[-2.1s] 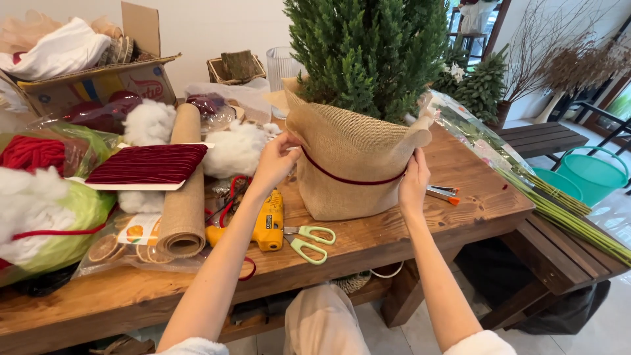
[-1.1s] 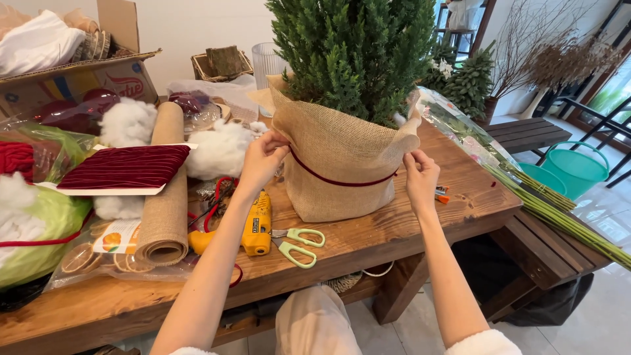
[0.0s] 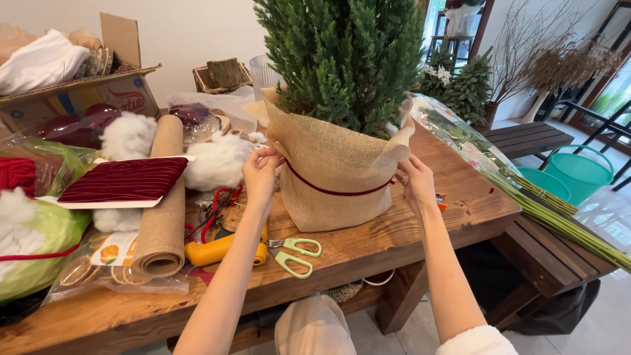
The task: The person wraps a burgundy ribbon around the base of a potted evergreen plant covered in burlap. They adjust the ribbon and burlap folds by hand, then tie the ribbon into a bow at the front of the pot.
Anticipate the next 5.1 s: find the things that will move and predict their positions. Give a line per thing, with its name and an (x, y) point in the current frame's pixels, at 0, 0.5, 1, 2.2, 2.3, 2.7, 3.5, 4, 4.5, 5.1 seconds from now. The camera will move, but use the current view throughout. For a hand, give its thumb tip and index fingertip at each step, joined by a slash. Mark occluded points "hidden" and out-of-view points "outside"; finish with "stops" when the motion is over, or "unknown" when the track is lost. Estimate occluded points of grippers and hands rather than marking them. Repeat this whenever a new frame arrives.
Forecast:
potted evergreen wrapped in burlap with burgundy ribbon: (337, 143) (340, 143) (342, 144) (358, 144) (357, 141) (359, 145) (363, 138) (349, 137) stops
left hand: (278, 158)/(276, 149) (278, 162)/(277, 153) (290, 152)/(266, 154) (272, 142)/(267, 138) (281, 164)/(276, 168) (356, 181)/(352, 193) (358, 179)/(337, 193) (287, 158)/(279, 160) (277, 148)/(271, 142) (279, 144)/(281, 144)
right hand: (395, 157)/(397, 152) (395, 157)/(399, 145) (398, 157)/(417, 147) (352, 183)/(383, 191) (354, 182)/(383, 192) (358, 189)/(381, 197) (441, 156)/(418, 148) (416, 191)/(402, 184) (391, 210)/(390, 213) (384, 216)/(387, 220)

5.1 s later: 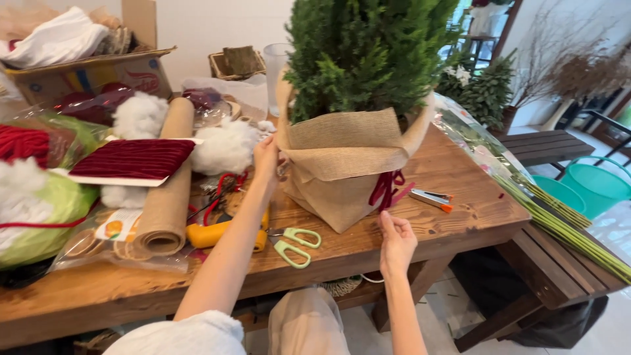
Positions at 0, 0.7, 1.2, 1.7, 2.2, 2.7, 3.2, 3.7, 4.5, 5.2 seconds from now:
potted evergreen wrapped in burlap with burgundy ribbon: (353, 130) (351, 134) (352, 131) (362, 137) (362, 142) (351, 140) (351, 132) stops
left hand: (283, 133)/(286, 133) (287, 141)/(288, 131) (290, 146)/(293, 136) (302, 160)/(285, 146) (329, 182)/(289, 179) (266, 152)/(266, 152) (258, 98)/(288, 108) (282, 150)/(284, 156) (274, 125)/(280, 135) (277, 144)/(286, 149)
right hand: (385, 214)/(387, 218) (389, 215)/(385, 220) (407, 206)/(409, 197) (427, 178)/(423, 177) (421, 171)/(428, 175) (337, 180)/(362, 193) (328, 177)/(398, 178) (394, 169)/(422, 147) (426, 171)/(436, 160) (428, 161)/(432, 154)

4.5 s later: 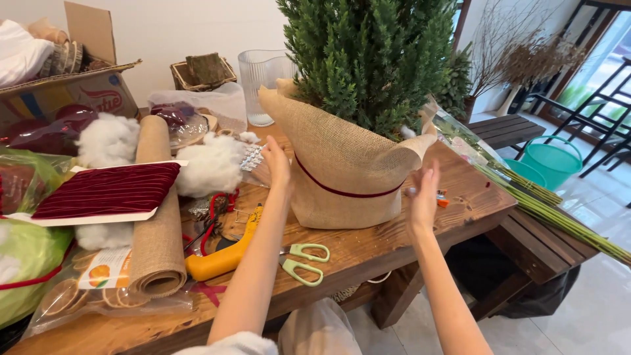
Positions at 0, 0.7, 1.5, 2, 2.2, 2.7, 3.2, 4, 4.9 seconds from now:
potted evergreen wrapped in burlap with burgundy ribbon: (353, 138) (353, 139) (352, 137) (362, 138) (362, 138) (366, 138) stops
left hand: (268, 136)/(272, 146) (281, 157)/(284, 160) (282, 157)/(285, 160) (336, 185)/(304, 180) (313, 180)/(264, 162) (313, 188)/(304, 190) (364, 201)/(361, 185) (335, 200)/(342, 177) (334, 200)/(342, 172)
right hand: (433, 170)/(437, 158) (426, 159)/(427, 151) (421, 155)/(412, 150) (423, 143)/(410, 148) (428, 138)/(415, 143) stops

